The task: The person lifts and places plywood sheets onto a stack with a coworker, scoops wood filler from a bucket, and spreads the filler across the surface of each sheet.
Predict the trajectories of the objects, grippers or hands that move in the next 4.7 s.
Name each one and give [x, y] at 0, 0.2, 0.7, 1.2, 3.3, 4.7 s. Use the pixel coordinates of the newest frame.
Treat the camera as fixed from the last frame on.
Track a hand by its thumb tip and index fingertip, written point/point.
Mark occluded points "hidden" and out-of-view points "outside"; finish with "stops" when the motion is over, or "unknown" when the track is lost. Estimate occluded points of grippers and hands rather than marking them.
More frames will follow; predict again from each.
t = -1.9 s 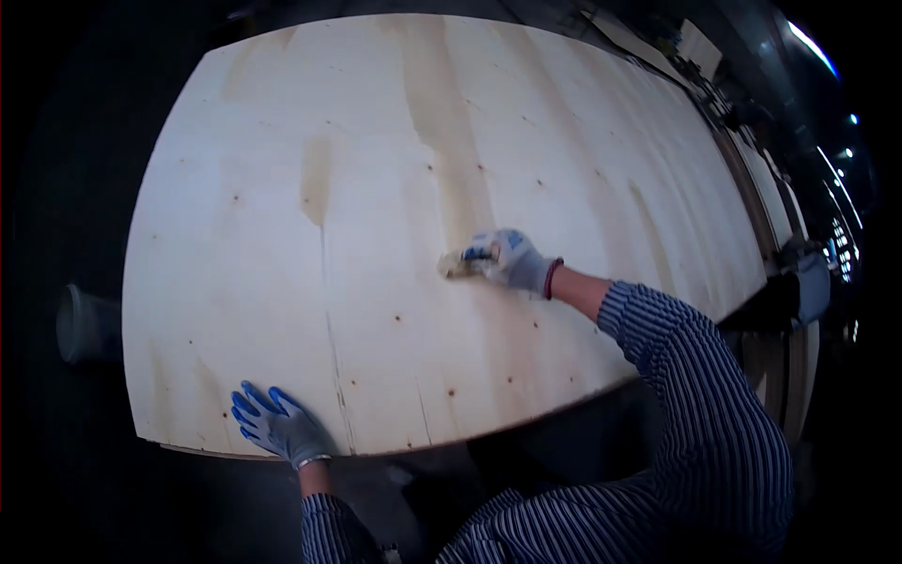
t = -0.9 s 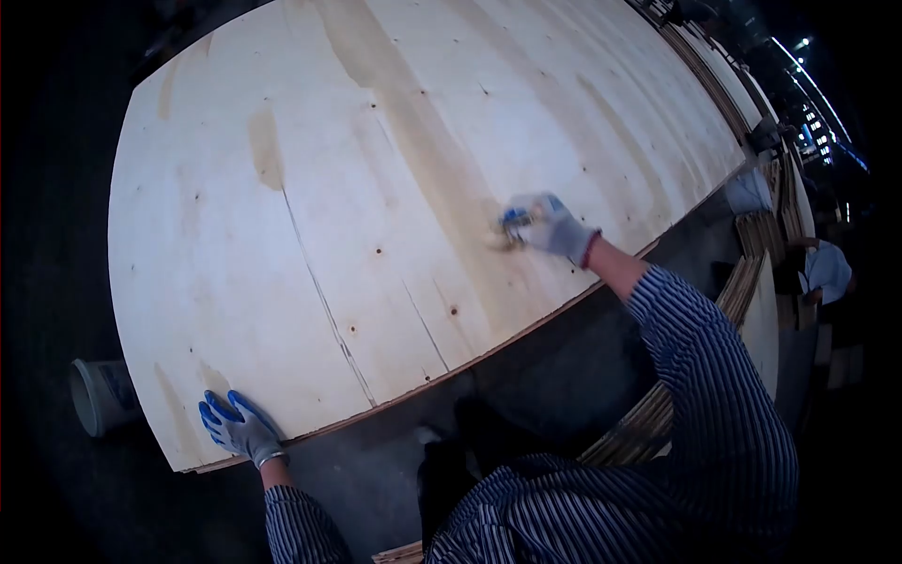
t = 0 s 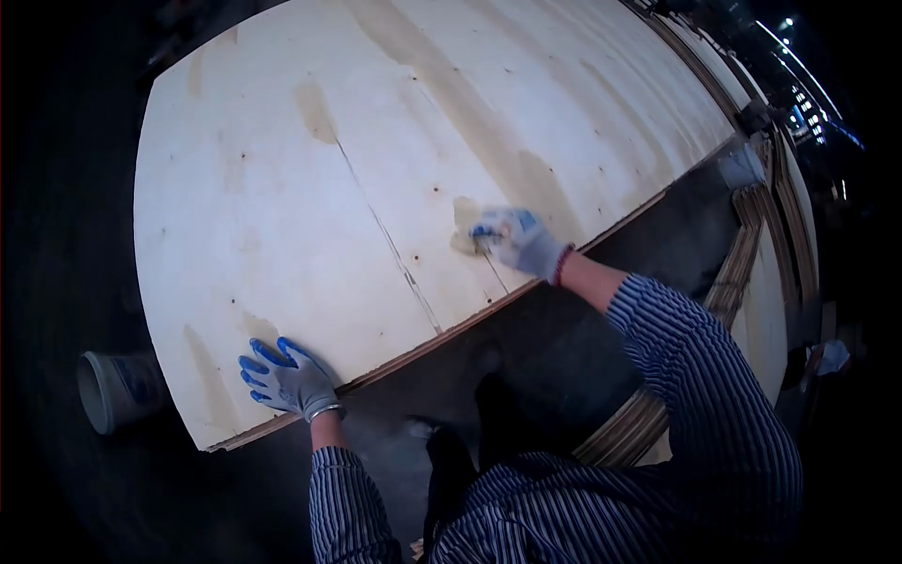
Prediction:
putty scraper with wood filler: [474, 235] [494, 314] [366, 133] [360, 196] outside [576, 519]
large pale plywood sheet: [437, 120] [437, 120] [437, 120] [437, 120] [670, 540] [588, 416]
left hand: [280, 342]/[251, 345] [273, 349]/[250, 345] [200, 385]/[181, 386] [200, 383]/[181, 384] [618, 412]/[608, 384] [641, 401]/[657, 385]
right hand: [480, 244]/[478, 233] [503, 323]/[497, 312] [373, 118]/[363, 116] [369, 194]/[362, 191] outside [570, 521]/[578, 520]

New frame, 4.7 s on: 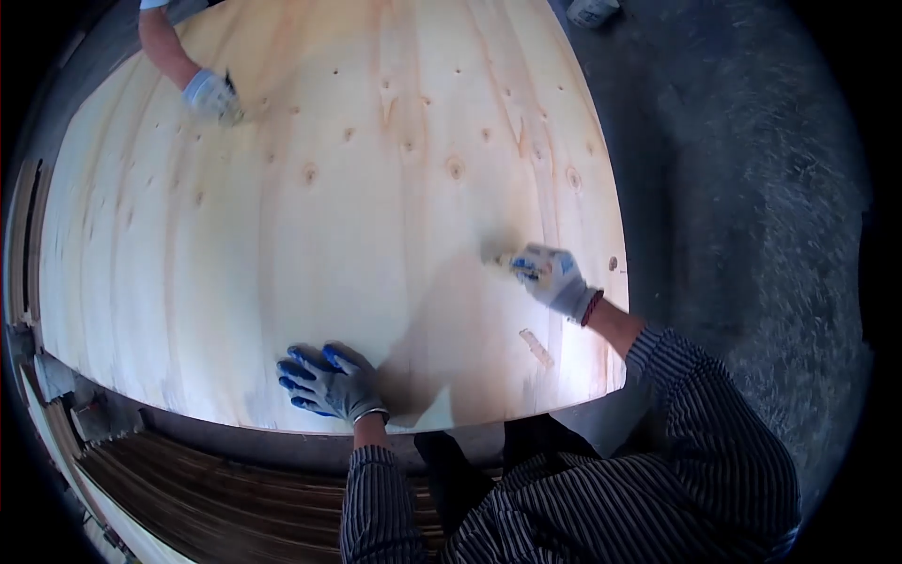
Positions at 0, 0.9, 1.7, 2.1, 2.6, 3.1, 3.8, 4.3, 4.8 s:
putty scraper with wood filler: [509, 262] [287, 162] [211, 361] [200, 399] [193, 289] [196, 431] [159, 303] [131, 389] [129, 384]
left hand: [326, 349]/[288, 350] [171, 354]/[153, 347] [170, 351]/[153, 344] [127, 345]/[114, 336] [127, 343]/[114, 334] [121, 345]/[109, 336] [99, 337]/[89, 325] [100, 338]/[90, 325] [70, 330]/[65, 322]
right hand: [520, 271]/[508, 258] [286, 154]/[287, 144] [218, 379]/[212, 366] [202, 408]/[203, 395] [191, 295]/[196, 282] [203, 445]/[197, 429] [155, 301]/[165, 297] [132, 395]/[130, 386] [129, 388]/[128, 376]

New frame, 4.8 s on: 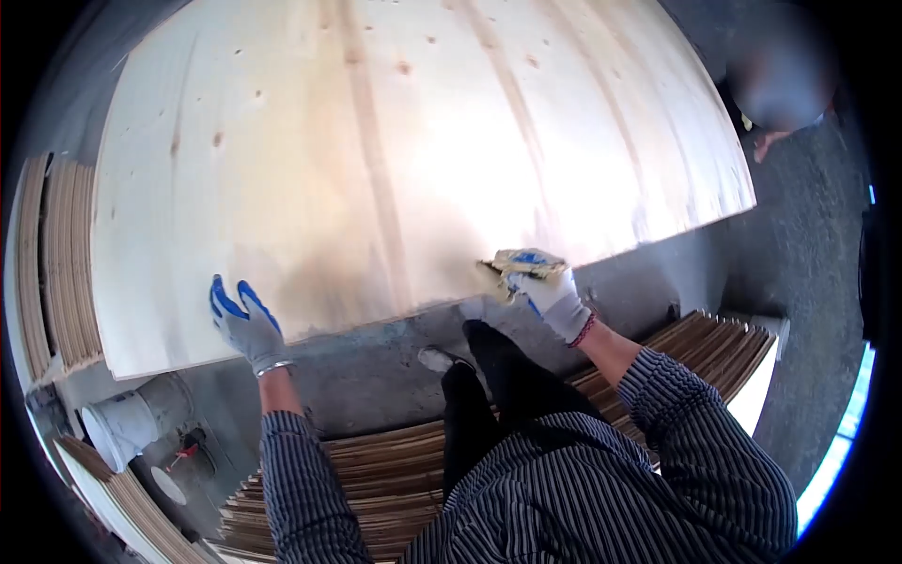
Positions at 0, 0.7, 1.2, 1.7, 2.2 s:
putty scraper with wood filler: [507, 269] [354, 52] [320, 236] [265, 309] [216, 379]
left hand: [240, 286]/[217, 278] [222, 303]/[196, 298] [219, 301]/[195, 298] [172, 409]/[162, 400] [216, 509]/[210, 505]
right hand: [509, 277]/[504, 258] [343, 40]/[347, 38] [338, 250]/[326, 239] [271, 320]/[261, 303] [211, 369]/[209, 361]

